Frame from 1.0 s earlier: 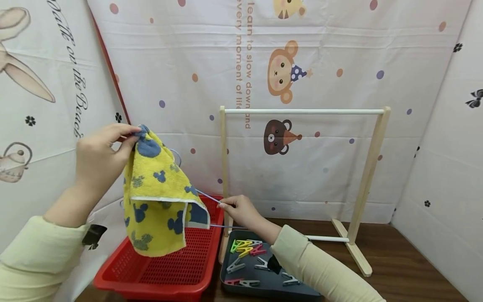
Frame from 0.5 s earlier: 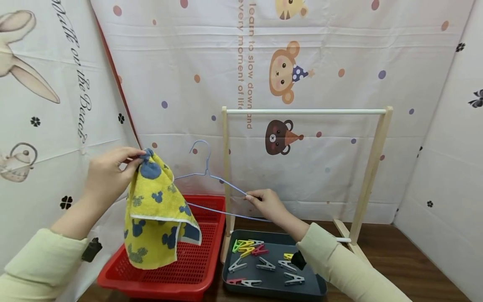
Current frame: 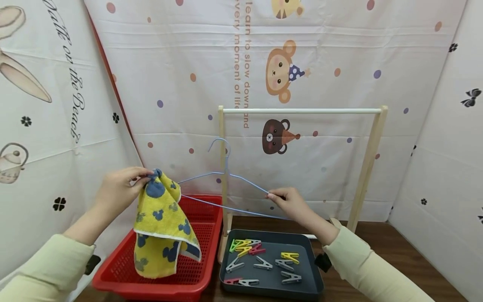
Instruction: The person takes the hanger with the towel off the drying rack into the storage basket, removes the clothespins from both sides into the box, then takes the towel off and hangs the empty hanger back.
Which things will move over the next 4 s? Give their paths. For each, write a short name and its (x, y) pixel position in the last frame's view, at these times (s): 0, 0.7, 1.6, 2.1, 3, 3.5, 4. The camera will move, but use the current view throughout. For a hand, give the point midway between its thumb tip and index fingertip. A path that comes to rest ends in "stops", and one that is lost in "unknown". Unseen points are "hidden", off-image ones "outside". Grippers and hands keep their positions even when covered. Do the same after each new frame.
yellow towel with blue pattern: (162, 226) (165, 251) (168, 261) (167, 254) stops
light blue wire hanger: (228, 188) (240, 194) (254, 205) (279, 203) (327, 169) (347, 148) (357, 157)
left hand: (149, 177) (163, 222) (176, 249) (181, 215) (166, 237) (163, 253) (166, 255)
right hand: (268, 198) (282, 205) (300, 217) (329, 216) (381, 185) (399, 165) (410, 170)

